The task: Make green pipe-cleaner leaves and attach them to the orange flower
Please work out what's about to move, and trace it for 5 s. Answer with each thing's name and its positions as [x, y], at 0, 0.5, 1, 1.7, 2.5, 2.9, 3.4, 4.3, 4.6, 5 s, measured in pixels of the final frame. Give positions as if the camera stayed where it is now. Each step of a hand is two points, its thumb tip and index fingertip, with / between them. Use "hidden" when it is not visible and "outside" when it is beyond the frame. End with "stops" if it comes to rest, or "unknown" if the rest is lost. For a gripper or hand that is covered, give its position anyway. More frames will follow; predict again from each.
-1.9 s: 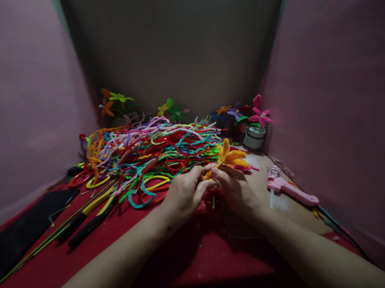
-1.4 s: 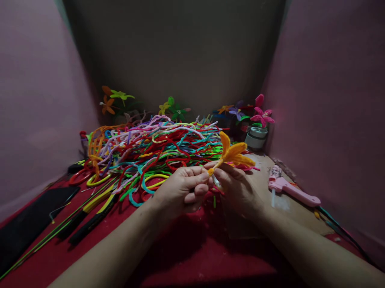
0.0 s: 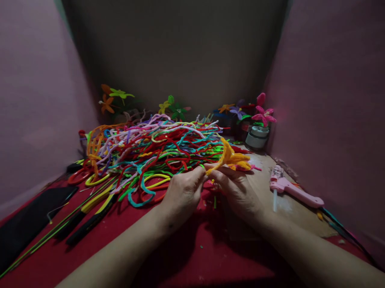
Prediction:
left hand: [207, 179]/[209, 184] [214, 179]/[215, 191] [214, 178]/[212, 187] [208, 177]/[208, 186] [208, 178]/[209, 188] [213, 176]/[215, 189] [213, 175]/[211, 184] [215, 178]/[217, 189] [206, 185]/[214, 182] [215, 178]/[215, 187]

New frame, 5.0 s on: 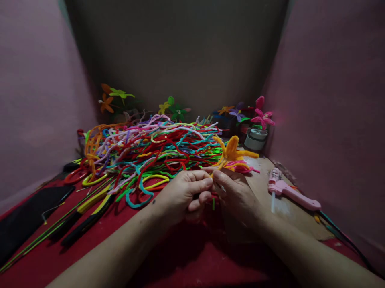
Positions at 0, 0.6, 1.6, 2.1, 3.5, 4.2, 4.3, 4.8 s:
left hand: [215, 179]/[214, 189] [211, 180]/[212, 190] [217, 181]/[219, 196] [210, 181]/[214, 183] [214, 185]/[213, 186] [203, 182]/[211, 180] [204, 181]/[210, 182] [214, 179]/[213, 189]

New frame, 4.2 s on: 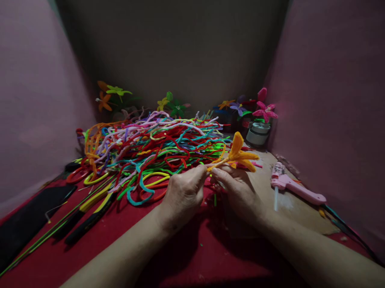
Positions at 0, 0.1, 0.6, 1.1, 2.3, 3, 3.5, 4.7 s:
orange pipe-cleaner flower: [235, 155] [234, 155] [232, 151] [231, 148] [237, 154] [231, 156] [225, 144] [228, 150]
left hand: [203, 178]/[211, 176] [205, 177]/[211, 178] [214, 175]/[214, 185] [221, 179]/[218, 183] [216, 183]/[216, 192] [210, 185]/[215, 192] [208, 174]/[209, 182] [214, 176]/[215, 183]
right hand: [214, 170]/[205, 170] [214, 170]/[205, 166] [217, 168]/[206, 167] [219, 167]/[208, 165] [220, 180]/[207, 169] [216, 183]/[203, 173] [214, 180]/[209, 173] [219, 176]/[217, 170]

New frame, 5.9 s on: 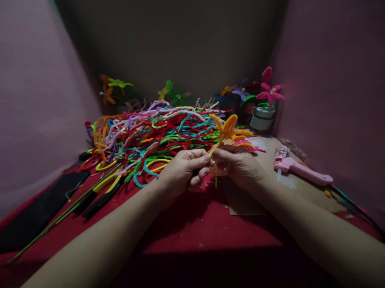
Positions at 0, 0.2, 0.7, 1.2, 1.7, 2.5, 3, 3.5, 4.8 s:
small round wire spool: [219, 167] [218, 168] [218, 168] [218, 166] [217, 164] [212, 163] [215, 166] [214, 163] hidden
right hand: [215, 152]/[213, 155] [214, 154]/[212, 158] [212, 154]/[211, 156] [215, 152]/[214, 155] [213, 153]/[213, 156] [211, 153]/[209, 163] [212, 156]/[212, 155] [213, 152]/[211, 156] [213, 155]/[210, 158]

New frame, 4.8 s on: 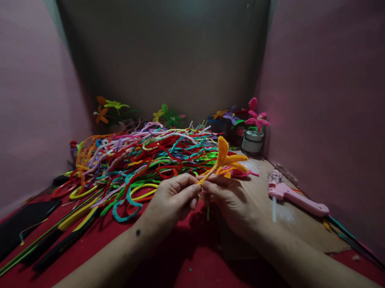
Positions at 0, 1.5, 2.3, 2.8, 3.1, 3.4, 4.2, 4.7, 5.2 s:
left hand: [202, 185]/[199, 196] [203, 188]/[202, 196] [203, 187]/[202, 194] [203, 188]/[200, 194] [205, 188]/[204, 196] [199, 193]/[199, 199] [203, 188]/[202, 196] [204, 185]/[202, 198] [203, 185]/[201, 196]

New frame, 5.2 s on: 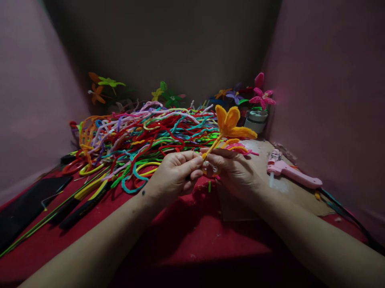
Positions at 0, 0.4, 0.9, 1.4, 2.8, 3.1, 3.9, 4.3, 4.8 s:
orange pipe-cleaner flower: [227, 129] [226, 130] [226, 130] [224, 129] [230, 137] [228, 132] [233, 135] stops
small round wire spool: [211, 170] hidden hidden hidden [218, 176] [215, 176] [216, 178] [217, 179] hidden
left hand: [205, 158]/[203, 168] [208, 163]/[205, 169] [208, 161]/[204, 170] [206, 160]/[201, 169] [204, 164]/[205, 171] [207, 161]/[205, 172] [203, 168]/[200, 167] [204, 166]/[204, 168] [205, 164]/[207, 165]

